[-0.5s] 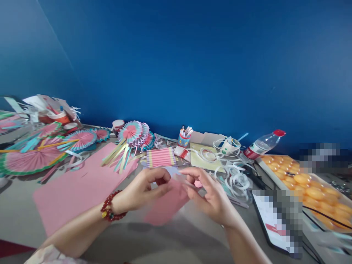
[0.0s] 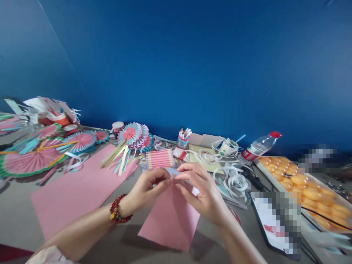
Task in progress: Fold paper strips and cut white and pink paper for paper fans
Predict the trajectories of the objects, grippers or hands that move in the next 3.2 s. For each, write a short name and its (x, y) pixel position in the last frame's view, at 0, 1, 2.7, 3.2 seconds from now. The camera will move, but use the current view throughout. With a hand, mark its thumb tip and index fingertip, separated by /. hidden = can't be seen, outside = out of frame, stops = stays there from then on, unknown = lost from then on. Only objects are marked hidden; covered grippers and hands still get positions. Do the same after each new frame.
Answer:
small pink paper sheet: (172, 216) (173, 221) (157, 183) (149, 197)
left hand: (171, 179)/(166, 188) (170, 187)/(169, 193) (133, 151)/(132, 158) (147, 173)/(147, 179)
right hand: (182, 184)/(178, 183) (181, 184)/(177, 187) (268, 163)/(276, 175) (178, 198)/(171, 165)

